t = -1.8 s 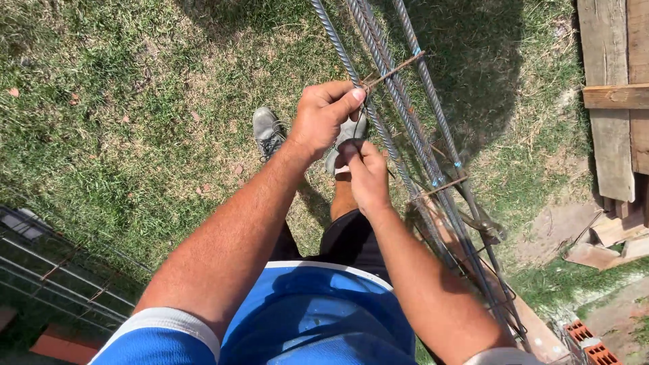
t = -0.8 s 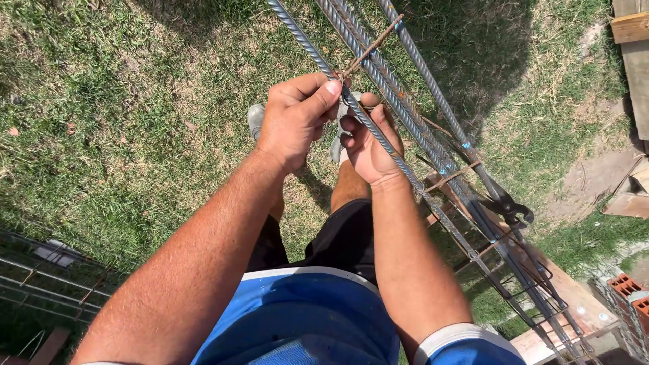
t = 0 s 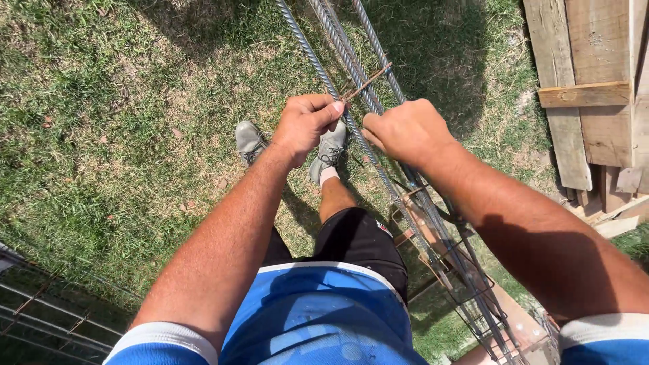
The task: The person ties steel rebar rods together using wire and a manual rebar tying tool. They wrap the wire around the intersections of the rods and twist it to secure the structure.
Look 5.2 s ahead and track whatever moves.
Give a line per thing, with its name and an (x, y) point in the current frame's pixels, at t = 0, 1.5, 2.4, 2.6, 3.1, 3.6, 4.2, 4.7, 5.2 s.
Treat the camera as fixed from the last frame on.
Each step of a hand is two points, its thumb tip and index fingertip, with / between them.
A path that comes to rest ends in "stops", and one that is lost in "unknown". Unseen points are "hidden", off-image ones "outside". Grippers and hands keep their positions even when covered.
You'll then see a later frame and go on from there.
coiled tie wire: (355, 117) (349, 99) (344, 104) (346, 107) (342, 114) (344, 133) (347, 153) (337, 153) (328, 152)
left hand: (342, 104)/(340, 114) (352, 105)/(351, 114) (354, 106)/(352, 101) (351, 108)/(351, 101) (321, 113)/(320, 111) (369, 92)/(345, 101) (316, 143)/(309, 135) (323, 159)/(322, 154) (402, 78)/(416, 58)
right hand: (365, 128)/(382, 130) (373, 94)/(378, 97) (348, 83)/(350, 110) (352, 97)/(353, 111) (344, 103)/(342, 110) (324, 114)/(320, 118) (330, 96)/(320, 94) (320, 124)/(296, 125) (331, 119)/(324, 118)

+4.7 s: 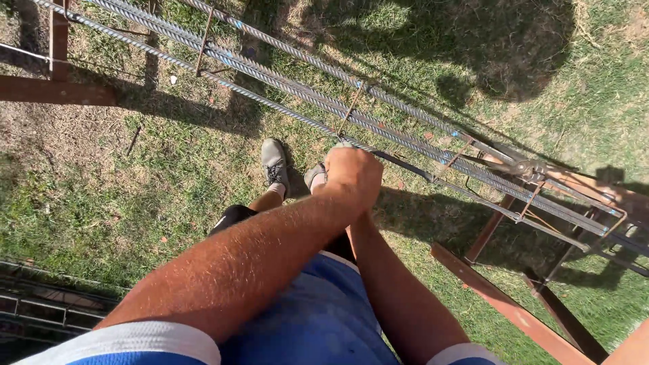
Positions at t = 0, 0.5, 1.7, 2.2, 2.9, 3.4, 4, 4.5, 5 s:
long-handled steel tying pincers: (503, 160) (503, 160) (503, 160) (503, 160) (503, 160) (558, 169) (471, 315) (297, 224) (303, 217)
coiled tie wire: (353, 176) (347, 179) (332, 188) (331, 187) (337, 181) (337, 181) (337, 181) (337, 181) hidden
left hand: (356, 178)/(355, 173) (383, 81)/(388, 56) (367, 81)/(357, 90) (365, 81)/(353, 93) (357, 78)/(348, 86) (355, 85)/(347, 93) (369, 87)/(362, 95) (375, 89)/(363, 95) (378, 95)/(368, 97)
right hand: (339, 153)/(323, 162) (346, 144)/(342, 145) (343, 146)/(343, 136) (341, 147)/(340, 137) (519, 186)/(530, 178) (574, 179)/(562, 203) (539, 285)/(471, 286) (310, 180)/(300, 200) (325, 176)/(319, 195)

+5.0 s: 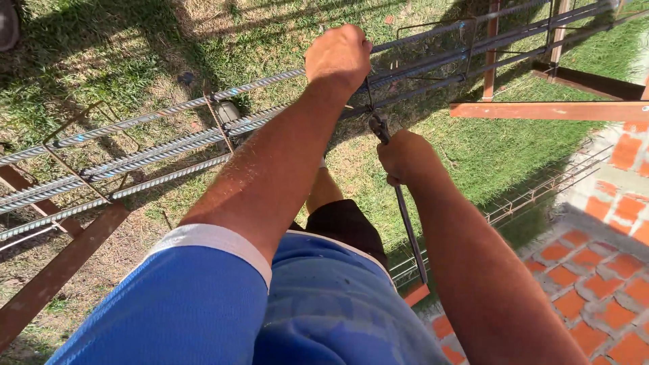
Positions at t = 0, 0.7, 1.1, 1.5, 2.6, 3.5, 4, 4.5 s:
long-handled steel tying pincers: (400, 193) (398, 187) (415, 181) (425, 173) (432, 169) (445, 188) (430, 183) (410, 184)
left hand: (368, 43)/(357, 50) (368, 43)/(360, 53) (369, 43)/(360, 54) (369, 45)/(360, 56) (444, 239)/(469, 207) (501, 223)/(485, 205) (465, 235)/(453, 221) (443, 273)/(439, 223)
right hand: (385, 148)/(390, 165) (385, 141)/(389, 155) (390, 142)/(394, 160) (393, 142)/(398, 159) (385, 132)/(398, 152) (381, 137)/(394, 151) (383, 142)/(392, 148) (362, 158)/(378, 176)

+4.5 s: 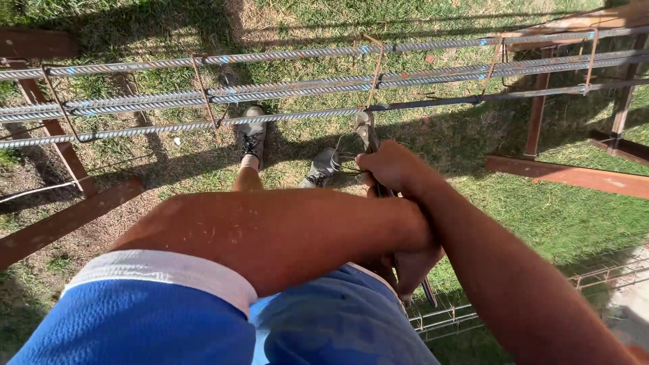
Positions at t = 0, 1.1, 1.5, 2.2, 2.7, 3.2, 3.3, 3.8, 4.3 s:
long-handled steel tying pincers: (391, 198) (397, 197) (391, 197) (400, 203) (384, 202) (398, 197) (397, 198) (393, 193) (405, 177)
coiled tie wire: (347, 157) (405, 137) (399, 133) (393, 146) (349, 162) (374, 141) (384, 138) (404, 128) (404, 129)
left hand: (408, 311)/(421, 253) (404, 326)/(399, 287) (428, 338)/(429, 292) (483, 324)/(447, 298) (404, 339)/(397, 316) (471, 334)/(429, 297) (455, 317)/(424, 289) (434, 286)/(429, 271) (350, 169)/(353, 163)
right hand: (350, 164)/(364, 188) (406, 196)/(380, 180) (374, 184)/(377, 199) (368, 170)/(365, 177) (367, 177)/(372, 189) (367, 162)/(368, 174) (375, 152)/(369, 170) (382, 171)/(385, 175) (392, 168)/(398, 154)

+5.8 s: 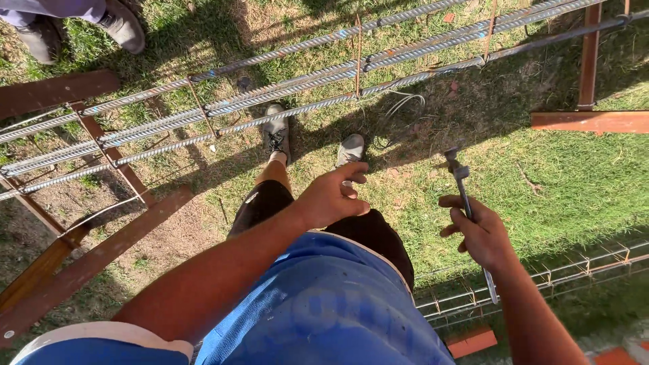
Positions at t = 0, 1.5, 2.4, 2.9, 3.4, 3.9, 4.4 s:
long-handled steel tying pincers: (473, 221) (407, 191) (394, 187) (378, 189) (390, 192) (385, 195) (395, 187)
coiled tie wire: (404, 103) (404, 103) (404, 103) (404, 103) (404, 103) (404, 103) (343, 148)
left hand: (368, 209)/(366, 168) (398, 170)/(401, 169) (394, 170)/(396, 172) (403, 311)/(439, 279) (431, 298)/(463, 292) (458, 290)/(458, 278) (425, 284)/(429, 277)
right hand: (454, 211)/(444, 200) (378, 145)/(390, 152) (381, 214)/(380, 220) (393, 203)/(378, 204) (394, 199)/(381, 212) (383, 171)/(375, 196) (375, 157)/(393, 172)

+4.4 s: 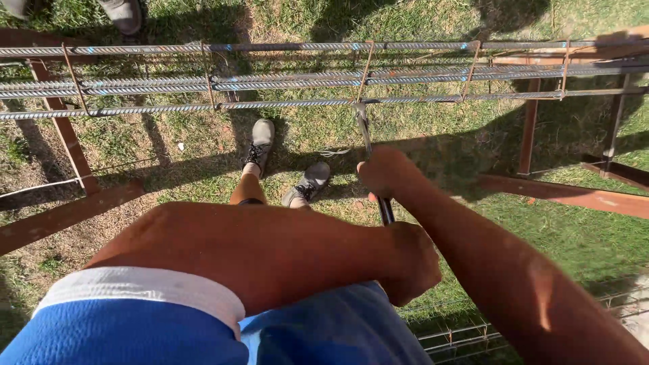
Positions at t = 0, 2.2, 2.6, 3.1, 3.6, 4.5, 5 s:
long-handled steel tying pincers: (381, 193) (387, 194) (351, 191) (360, 196) (351, 194) (385, 228) (389, 245)
coiled tie wire: (337, 151) (344, 100) hidden hidden hidden hidden hidden
left hand: (403, 284)/(405, 281) (389, 23)/(388, 19) (357, 45)/(346, 49) (355, 48)/(344, 56) (366, 40)/(355, 44) (354, 102)/(358, 93) (346, 101)/(360, 92)
right hand: (364, 165)/(378, 183) (358, 139)/(344, 151) (351, 146)/(342, 157) (356, 148)/(346, 177) (351, 164)/(328, 142) (377, 217)/(371, 208) (380, 238)/(374, 229)

